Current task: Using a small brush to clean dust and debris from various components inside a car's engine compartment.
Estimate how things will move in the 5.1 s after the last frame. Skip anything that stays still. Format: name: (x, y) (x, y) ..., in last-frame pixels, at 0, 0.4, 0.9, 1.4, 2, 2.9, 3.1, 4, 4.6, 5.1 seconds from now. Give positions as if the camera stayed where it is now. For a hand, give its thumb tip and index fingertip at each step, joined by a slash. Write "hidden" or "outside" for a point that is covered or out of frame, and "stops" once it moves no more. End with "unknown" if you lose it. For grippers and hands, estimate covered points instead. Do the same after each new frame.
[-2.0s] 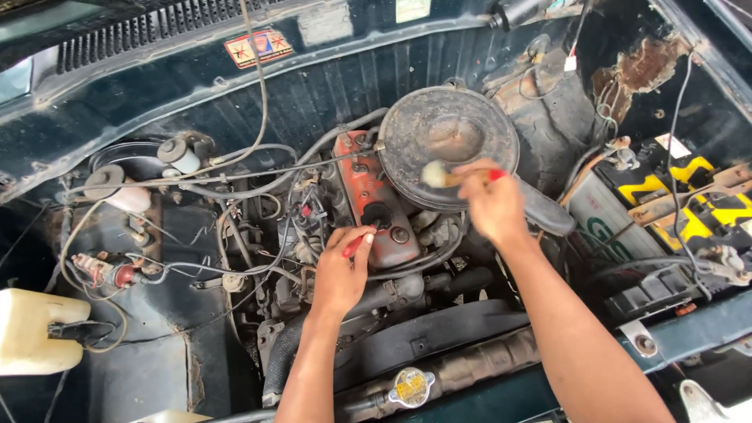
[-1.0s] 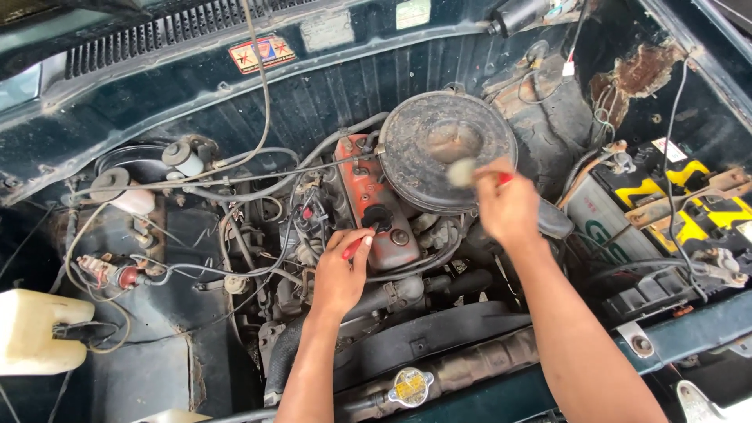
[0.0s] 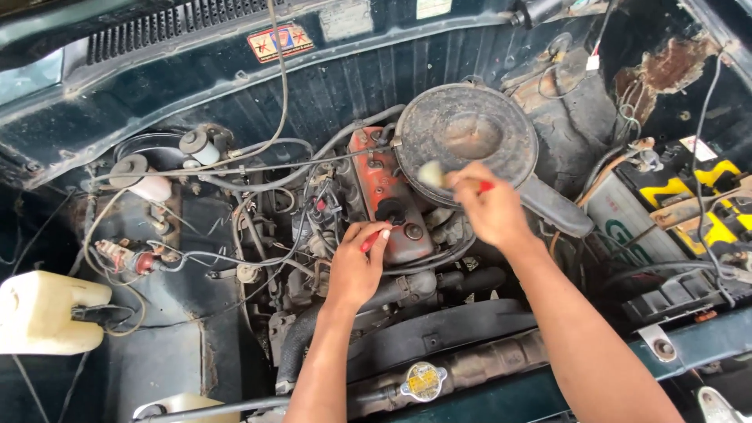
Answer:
red-handled brush with pale bristles: (454, 181) (461, 181) (492, 164) (470, 156) (468, 115) (479, 113) (469, 119) (494, 118) (492, 123) (481, 128)
red-handled brush: (372, 240) (374, 241) (377, 243) (383, 244) (383, 245) stops
left hand: (382, 232)/(391, 227) (386, 232)/(393, 228) (388, 234)/(396, 231) (394, 236)/(400, 232) (394, 237)/(402, 234) (397, 243)/(401, 239) stops
right hand: (455, 182)/(451, 181) (449, 186)/(447, 185) (485, 171)/(485, 159) (461, 160)/(457, 154) (450, 121)/(454, 144) (475, 113)/(497, 124) (462, 139)/(459, 138) (487, 129)/(500, 136) (491, 130)/(498, 151) (475, 125)/(482, 150)

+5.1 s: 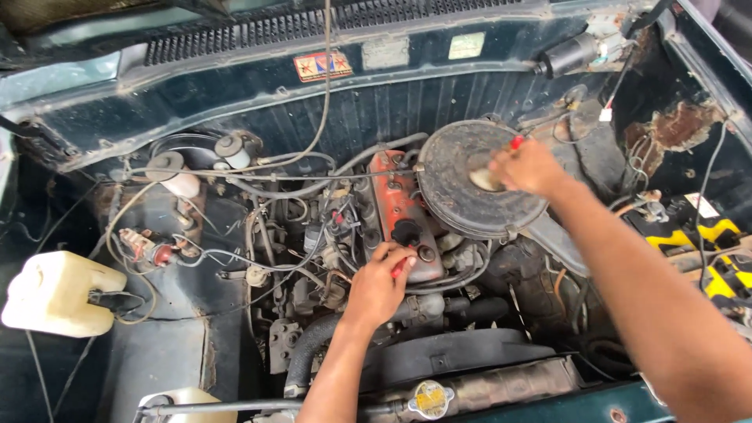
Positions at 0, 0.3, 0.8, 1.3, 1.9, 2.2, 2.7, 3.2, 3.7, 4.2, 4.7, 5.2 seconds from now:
red-handled brush with pale bristles: (498, 163) (473, 155) (488, 156) (504, 158) (488, 159) (513, 159) (526, 154) (507, 153) (495, 158) (498, 157) (512, 149) (495, 199)
right hand: (493, 161)/(497, 184) (460, 174)/(467, 181) (480, 168)/(494, 175) (502, 157)/(515, 170) (475, 163)/(478, 182) (517, 159)/(518, 177) (522, 146)/(520, 168) (505, 163)/(527, 167) (488, 156)/(487, 168) (491, 158)/(484, 168) (504, 145)/(494, 159) (495, 184)/(485, 204)

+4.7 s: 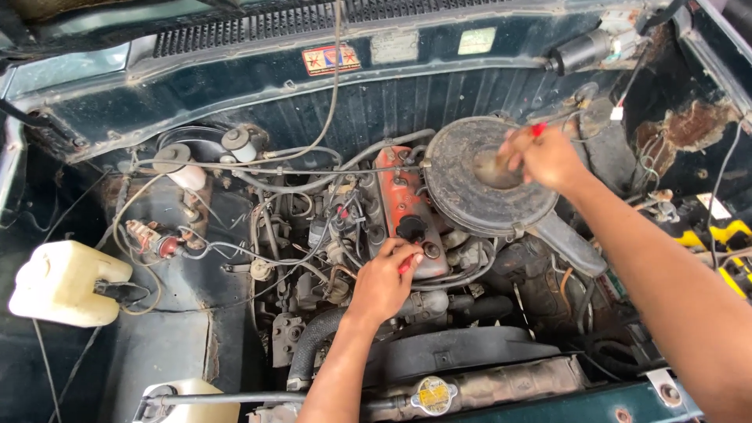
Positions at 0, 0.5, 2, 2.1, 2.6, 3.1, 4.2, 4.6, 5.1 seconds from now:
red-handled brush with pale bristles: (519, 147) (501, 197) (451, 262) (465, 256) (466, 251) (442, 262) (460, 264) (444, 270) (474, 243)
red-handled brush: (407, 264) (405, 263) (379, 253) (375, 252) (380, 250) (381, 253) (386, 259) (390, 262) (426, 273)
left hand: (420, 259)/(422, 258) (417, 257)/(420, 256) (393, 253)/(391, 252) (389, 247)/(389, 244) (401, 246)/(401, 245) (397, 250)/(395, 251) (400, 254)/(401, 256) (402, 257)/(402, 257) (443, 273)/(449, 277)
right hand: (511, 143)/(501, 156) (501, 182)/(491, 201) (448, 266)/(447, 271) (463, 258)/(461, 258) (463, 256)/(465, 253) (446, 263)/(439, 270) (452, 265)/(458, 277) (437, 280)/(433, 286) (466, 237)/(464, 247)

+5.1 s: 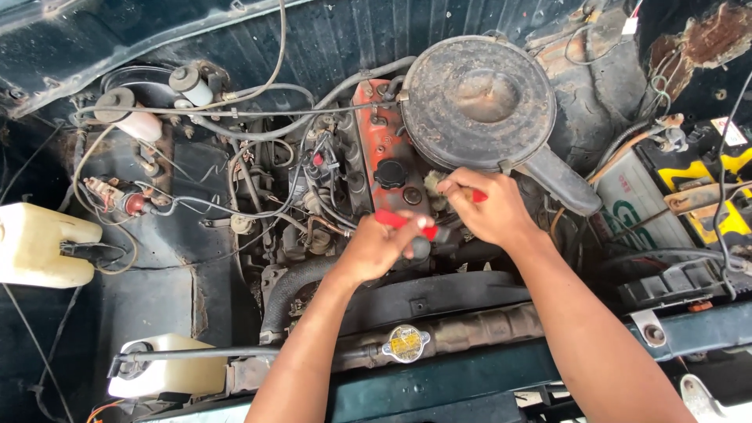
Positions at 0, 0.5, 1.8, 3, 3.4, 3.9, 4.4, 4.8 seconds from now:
red-handled brush with pale bristles: (456, 189) (469, 190) (463, 192) (458, 193) (457, 201) (466, 207) (491, 175) (488, 188)
red-handled brush: (403, 224) (381, 218) (389, 221) (390, 221) (390, 221) (391, 221) (394, 223) (396, 224)
left hand: (421, 224)/(429, 228) (399, 214)/(385, 224) (402, 214)/(410, 217) (404, 216)/(411, 218) (403, 216)/(410, 218) (404, 218)/(411, 219) (406, 217)/(413, 222) (410, 220)/(415, 226)
right hand: (446, 182)/(445, 194) (463, 187)/(463, 193) (448, 193)/(468, 208) (450, 198)/(471, 210) (442, 197)/(453, 218) (457, 207)/(471, 219) (472, 168)/(484, 190) (473, 186)/(489, 205)

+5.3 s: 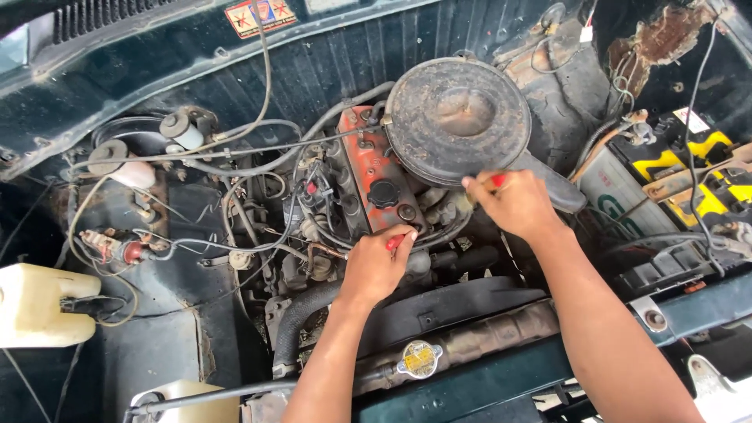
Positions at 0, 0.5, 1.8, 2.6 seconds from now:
red-handled brush with pale bristles: (485, 186) (493, 181) (479, 202) (486, 162)
right hand: (465, 185)/(479, 203) (475, 167)/(485, 197) (465, 198)/(473, 221) (487, 163)/(477, 177)

